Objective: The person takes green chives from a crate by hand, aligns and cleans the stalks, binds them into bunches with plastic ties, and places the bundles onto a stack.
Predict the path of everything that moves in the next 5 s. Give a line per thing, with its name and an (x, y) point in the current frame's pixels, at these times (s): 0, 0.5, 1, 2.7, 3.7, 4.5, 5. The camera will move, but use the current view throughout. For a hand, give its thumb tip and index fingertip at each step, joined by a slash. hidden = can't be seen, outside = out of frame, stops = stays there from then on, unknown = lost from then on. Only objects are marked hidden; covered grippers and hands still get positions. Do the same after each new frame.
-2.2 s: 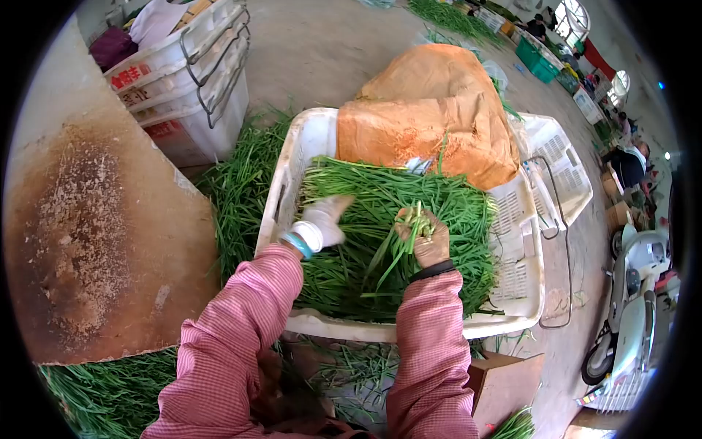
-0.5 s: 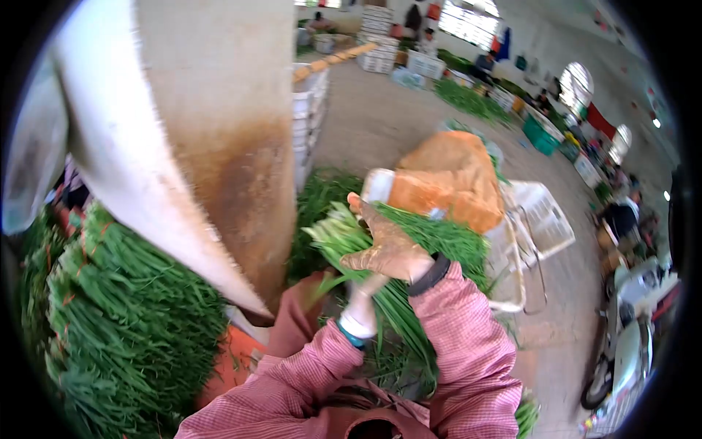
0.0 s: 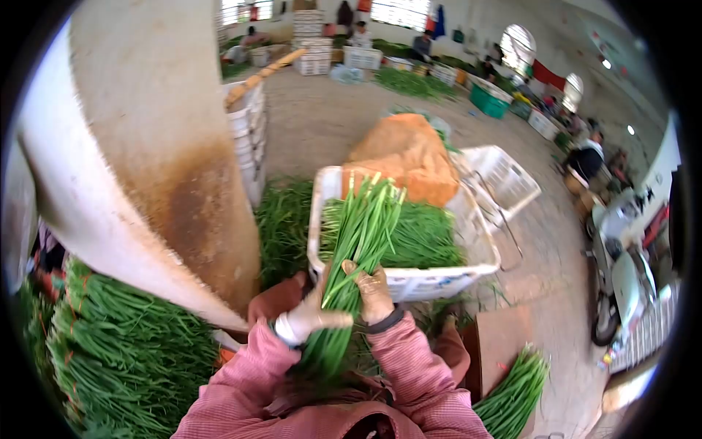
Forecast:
handful of green chives: (349, 263) (330, 352) (321, 351) (301, 300) (308, 302) (310, 308) (310, 329)
left hand: (351, 321)/(346, 265) (291, 412)/(302, 410) (286, 407)/(292, 396) (257, 274)/(298, 268) (277, 268)/(313, 268) (282, 283)/(318, 280) (281, 292)/(306, 288)
right hand: (348, 266)/(349, 255) (423, 281)/(412, 279) (393, 322)/(386, 319) (408, 354)/(421, 339) (384, 315)/(376, 300) (415, 340)/(420, 334) (389, 342)/(380, 337)

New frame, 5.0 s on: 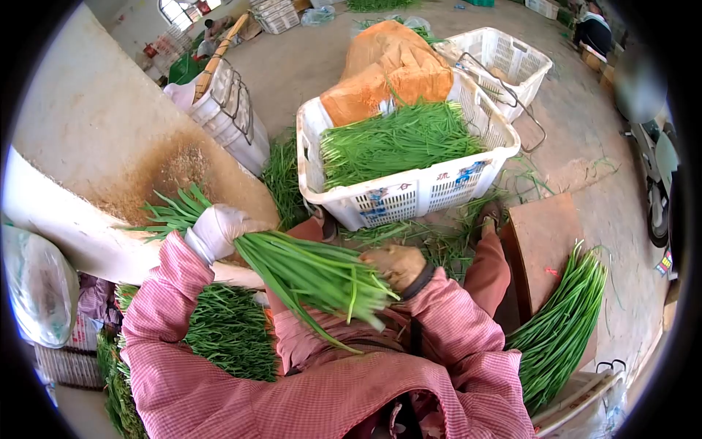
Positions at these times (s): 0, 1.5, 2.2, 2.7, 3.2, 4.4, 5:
handful of green chives: (280, 263) (297, 311) (307, 277) (300, 249) (334, 271) (355, 295) (356, 302)
left hand: (241, 233)/(261, 223) (290, 364)/(299, 355) (283, 337)/(295, 322) (266, 302)/(281, 289) (293, 331)/(321, 310) (339, 323)/(355, 307) (342, 331)/(360, 309)
right hand: (378, 261)/(367, 257) (332, 282)/(331, 282) (354, 254)/(350, 257) (440, 247)/(441, 242) (361, 220)/(332, 215) (483, 210)/(477, 212) (365, 237)/(356, 245)

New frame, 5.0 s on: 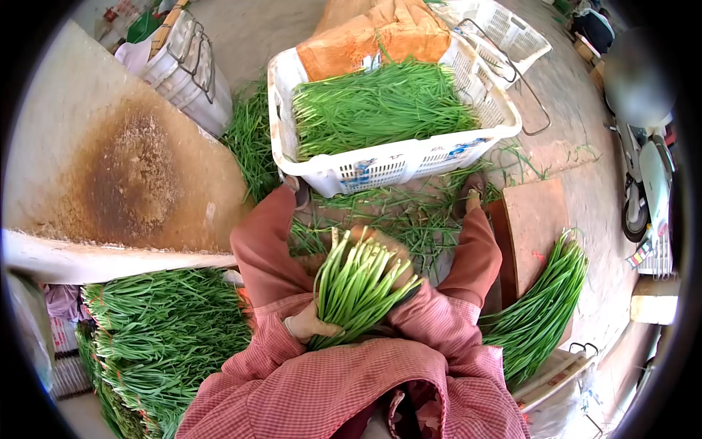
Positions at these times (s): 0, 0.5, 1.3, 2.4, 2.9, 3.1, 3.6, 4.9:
handful of green chives: (351, 296) (354, 292) (346, 283) (353, 284) (350, 290) (347, 290) (348, 287) (336, 294)
left hand: (341, 333)/(355, 303) (354, 333)/(372, 306) (358, 278)/(373, 254) (360, 278)/(387, 254) (376, 278)/(391, 251) (369, 267)/(380, 239) (371, 263)/(378, 236) (364, 280)/(384, 250)
right hand: (366, 228)/(353, 235) (372, 268)/(354, 223) (389, 245)/(393, 237) (450, 213)/(478, 179) (403, 213)/(394, 195) (377, 277)/(377, 270) (384, 271)/(376, 263) (480, 197)/(466, 192)

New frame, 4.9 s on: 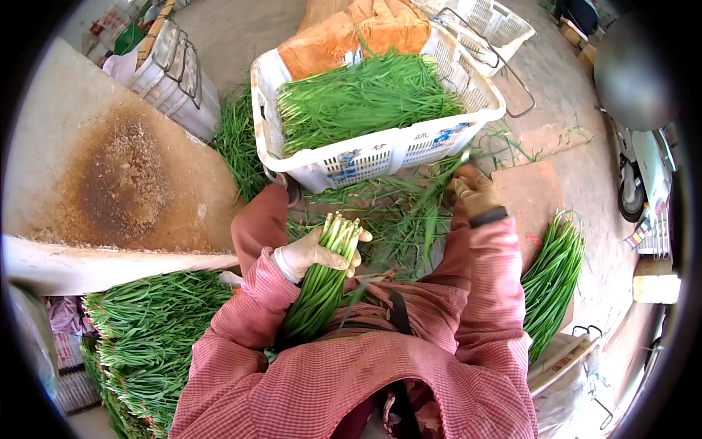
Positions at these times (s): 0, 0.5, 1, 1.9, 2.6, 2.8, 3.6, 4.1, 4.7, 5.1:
handful of green chives: (320, 283) (229, 206) (252, 213) (290, 234) (287, 233) (286, 228) (379, 246) (393, 252) (395, 278) (421, 279)
left hand: (346, 267)/(366, 237) (158, 108)/(166, 68) (329, 274)/(361, 272) (358, 311)/(369, 308) (357, 309)/(370, 307) (355, 307)/(369, 304) (248, 164)/(294, 113) (353, 168)/(366, 154) (421, 224)/(419, 232) (412, 267)/(417, 225)
right hand: (460, 177)/(447, 174) (380, 276)/(382, 274) (397, 247)/(405, 221) (330, 258)/(332, 247) (387, 259)/(388, 260) (405, 257)/(411, 249) (363, 278)/(360, 242) (385, 280)/(399, 247) (390, 307)/(401, 274) (418, 303)/(432, 276)

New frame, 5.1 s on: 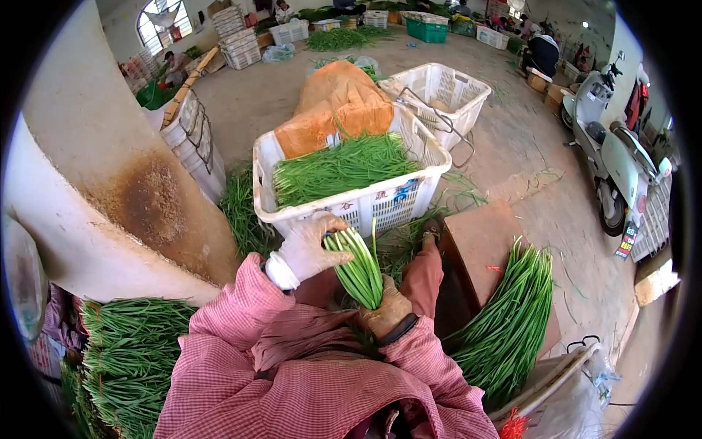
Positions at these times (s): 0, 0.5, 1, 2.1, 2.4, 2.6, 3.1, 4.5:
handful of green chives: (363, 280) (367, 287) (382, 299) (522, 314) (586, 314) (545, 289) (547, 284) hidden
large bunch of green chives: (509, 324) (509, 324) (509, 324) (509, 324) (509, 324) (509, 324) (522, 293) (498, 316)
left hand: (345, 257)/(345, 227) (344, 259)/(343, 241) (364, 264)/(366, 259) (352, 204)/(340, 177) (503, 225)/(497, 211) (537, 252)/(507, 248) (536, 281)/(509, 256) (487, 272)/(482, 267)
right hand: (362, 300)/(373, 279) (375, 302)/(376, 292) (377, 321)/(390, 301) (516, 322)/(515, 294) (575, 307)/(584, 293) (539, 294)/(554, 291) (542, 284)/(557, 277) (538, 325)/(535, 326)

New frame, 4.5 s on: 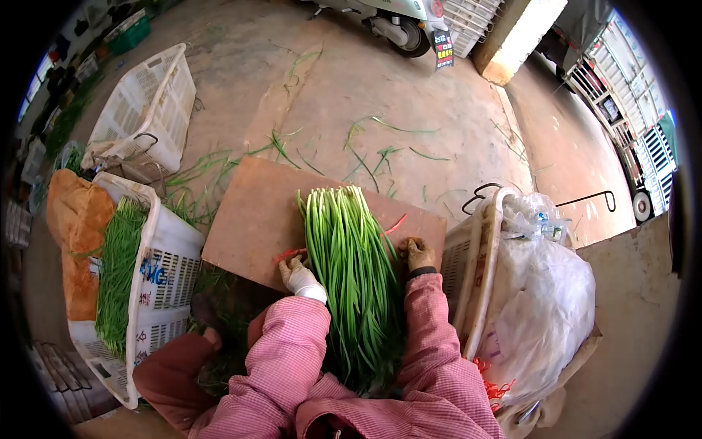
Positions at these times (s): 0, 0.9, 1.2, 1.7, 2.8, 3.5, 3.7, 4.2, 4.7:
red plastic tie: (292, 255) (294, 239) (350, 245) (311, 256) (310, 248) (309, 248) (309, 249) (310, 249) (314, 247)
left hand: (292, 257)/(284, 254) (299, 242)/(297, 243) (303, 244)/(306, 243) (307, 248)/(308, 248) (309, 251)/(306, 248) (309, 251)/(308, 250) (308, 252)/(307, 252) (312, 255)/(309, 254) (307, 249)/(305, 246)
right hand: (407, 238)/(404, 240) (387, 232)/(384, 229) (363, 250)/(360, 245) (319, 257)/(309, 255) (314, 250)/(316, 247) (314, 251)/(316, 248) (312, 252)/(317, 251) (314, 253)/(316, 250) (329, 249)/(329, 233)

